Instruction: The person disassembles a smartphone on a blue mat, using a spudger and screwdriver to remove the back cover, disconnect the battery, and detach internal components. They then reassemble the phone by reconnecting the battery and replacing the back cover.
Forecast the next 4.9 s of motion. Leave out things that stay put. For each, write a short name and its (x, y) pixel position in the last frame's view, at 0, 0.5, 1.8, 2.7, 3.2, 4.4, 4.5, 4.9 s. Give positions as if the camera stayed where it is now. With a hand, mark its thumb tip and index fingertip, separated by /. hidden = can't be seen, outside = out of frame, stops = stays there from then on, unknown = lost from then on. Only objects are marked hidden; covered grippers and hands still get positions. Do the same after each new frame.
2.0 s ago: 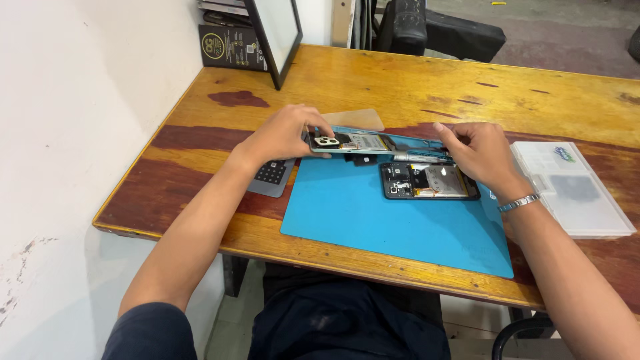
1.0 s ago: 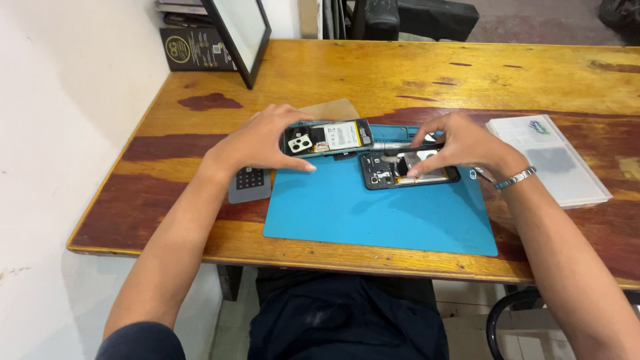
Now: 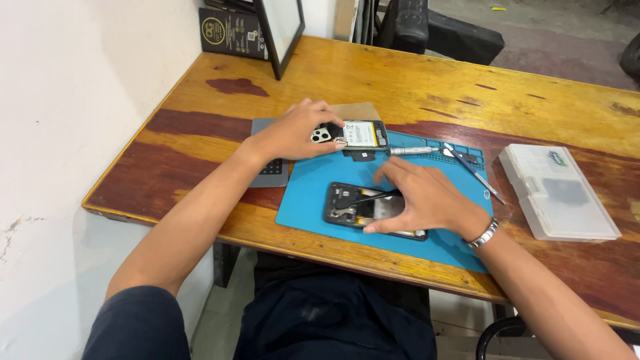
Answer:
opened black phone: (376, 211) (371, 214) (370, 210) (370, 212) (368, 213) (379, 190) stops
small black cleaning brush: (380, 196) (430, 159) (453, 193) (447, 211) (411, 223) (409, 200) (411, 199) (385, 203)
left hand: (338, 150)/(340, 129) (355, 189)/(346, 166) (343, 237)/(366, 187) (341, 239)/(377, 191) (325, 236)/(377, 191) (333, 213)/(358, 172) stops
right hand: (370, 233)/(387, 187) (427, 163)/(438, 160) (449, 194)/(481, 197) (441, 215)/(470, 210) (415, 219)/(446, 215) (410, 202)/(420, 203) (413, 202)/(427, 202) (387, 206)/(407, 207)

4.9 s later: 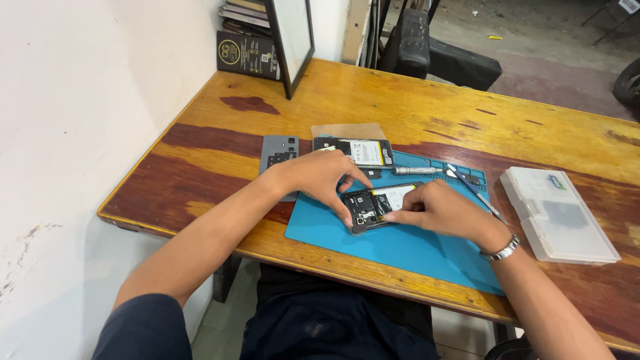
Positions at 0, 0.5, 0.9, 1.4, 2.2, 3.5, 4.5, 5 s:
opened black phone: (384, 206) (385, 207) (389, 205) (387, 205) (395, 210) (396, 216) (388, 218) (387, 217)
small black cleaning brush: (390, 220) (387, 215) (392, 209) (379, 207) (393, 191) (398, 197) (436, 194) (459, 198)
left hand: (344, 228)/(369, 189) (343, 229)/(367, 189) (348, 219)/(369, 187) (347, 234)/(367, 186) (358, 234)/(372, 189) (355, 239)/(383, 184) (346, 240)/(356, 195) (346, 239)/(355, 195)
right hand: (392, 222)/(412, 224) (386, 217)/(411, 214) (391, 208)/(415, 210) (377, 208)/(403, 210) (392, 192)/(421, 200) (408, 198)/(445, 205) (435, 195)/(478, 202) (460, 197)/(479, 204)

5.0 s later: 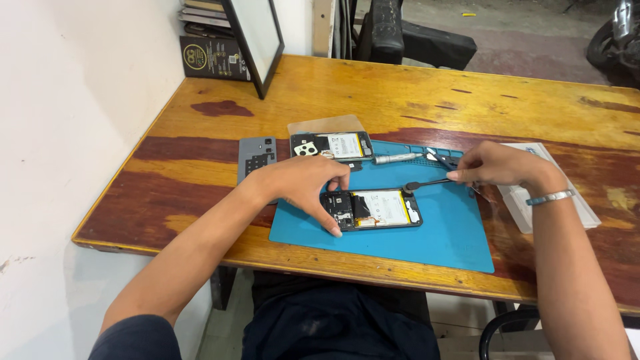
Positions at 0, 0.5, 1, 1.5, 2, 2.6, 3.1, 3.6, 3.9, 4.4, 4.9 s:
opened black phone: (371, 209) (371, 208) (369, 209) (370, 209) (371, 210) (371, 209) (369, 210) (360, 204) stops
small black cleaning brush: (443, 181) (438, 185) (430, 185) (397, 184) (361, 190) (359, 196) (371, 189) (403, 183) (400, 191) (404, 195) (418, 197)
left hand: (331, 235)/(337, 190) (332, 235)/(337, 189) (333, 234)/(337, 189) (341, 228)/(335, 191) (338, 229)/(336, 190) (336, 230)/(337, 190) (327, 236)/(337, 189) (319, 228)/(326, 182) (313, 230)/(319, 183) stops
right hand: (444, 180)/(463, 185) (440, 187)/(464, 186) (437, 187)/(458, 188) (403, 185)/(421, 185) (371, 194)/(392, 197) (369, 200)/(395, 202) (382, 194)/(412, 199) (409, 184)/(441, 192) (407, 191)/(443, 194) (413, 197)/(446, 195) (424, 196)/(450, 197)

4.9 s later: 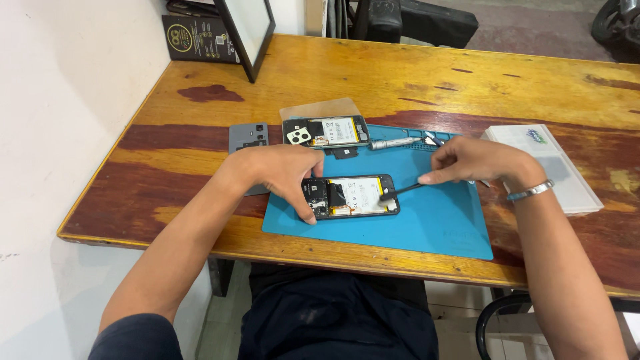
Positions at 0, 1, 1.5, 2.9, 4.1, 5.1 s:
small black cleaning brush: (415, 186) (405, 191) (413, 167) (377, 202) (379, 176) (372, 177)
left hand: (306, 224)/(312, 174) (305, 225)/(311, 180) (307, 226)/(312, 179) (311, 222)/(317, 178) (324, 224)/(331, 174) (326, 227)/(332, 179)
right hand: (421, 184)/(447, 185) (417, 187)/(434, 186) (426, 169)/(446, 168) (391, 196)/(421, 197) (390, 176)/(421, 179) (380, 177)/(406, 184)

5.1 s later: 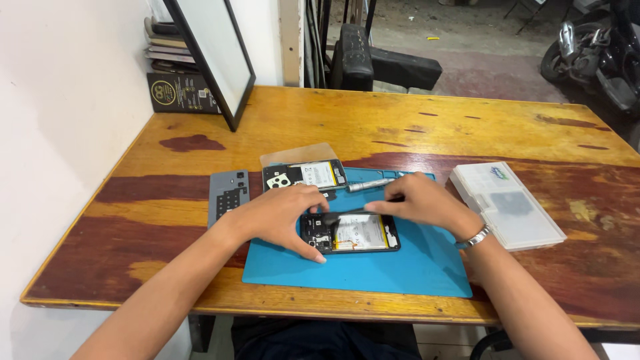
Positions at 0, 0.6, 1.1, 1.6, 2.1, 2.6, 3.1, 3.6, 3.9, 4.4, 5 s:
small black cleaning brush: (360, 210) (412, 156) (457, 146) (378, 193) (372, 202) (378, 199) (373, 200) (358, 201) (337, 224) (341, 212) (385, 199)
translucent plastic box: (507, 205) (507, 205) (494, 186) (492, 180) stops
left hand: (318, 263)/(321, 214) (319, 261)/(321, 213) (320, 261)/(323, 212) (323, 261)/(324, 213) (323, 259)/(325, 210) (324, 259)/(324, 211) (321, 255)/(322, 208) (315, 257)/(321, 204) (302, 263)/(326, 204) (306, 258)/(321, 202) (302, 257)/(313, 211)
right hand: (368, 209)/(393, 215) (410, 187)/(441, 183) (476, 203)/(479, 163) (381, 197)/(398, 212) (382, 201)/(407, 209) (385, 198)/(417, 208) (382, 199)/(410, 209) (371, 202)/(400, 212) (357, 216)/(386, 220) (370, 206)/(395, 213) (413, 176)/(422, 174)

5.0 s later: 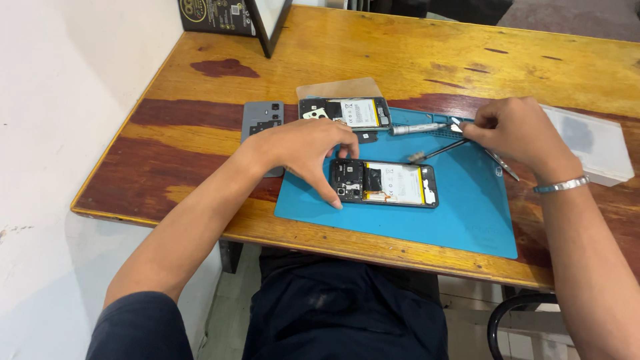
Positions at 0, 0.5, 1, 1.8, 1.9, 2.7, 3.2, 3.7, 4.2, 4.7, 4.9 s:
opened black phone: (384, 183) (383, 182) (356, 184) (350, 185) stops
small black cleaning brush: (442, 150) (418, 156) stops
silver precision screwdriver: (418, 128) (419, 135) (433, 101) (420, 117) (417, 121) (411, 129) (406, 132) (410, 133) (404, 133) (403, 141) (405, 140)
left hand: (335, 207)/(349, 159) (361, 205)/(373, 146) (341, 206)/(367, 159) (371, 170)/(361, 160) (370, 171)/(362, 159) (368, 171)/(363, 159) (371, 168)/(363, 157) (373, 166)/(366, 158) (387, 172)/(401, 119) (382, 142)/(375, 149) (372, 126)/(386, 133)
right hand: (465, 131)/(477, 130) (424, 140)/(418, 128) (438, 117)/(426, 84) (419, 125)/(430, 77) (415, 127)/(430, 84) (406, 136)/(426, 100) (402, 141)/(423, 106) (394, 143)/(423, 108) (398, 149)/(415, 122) (406, 146)/(425, 138) (408, 141)/(429, 136)

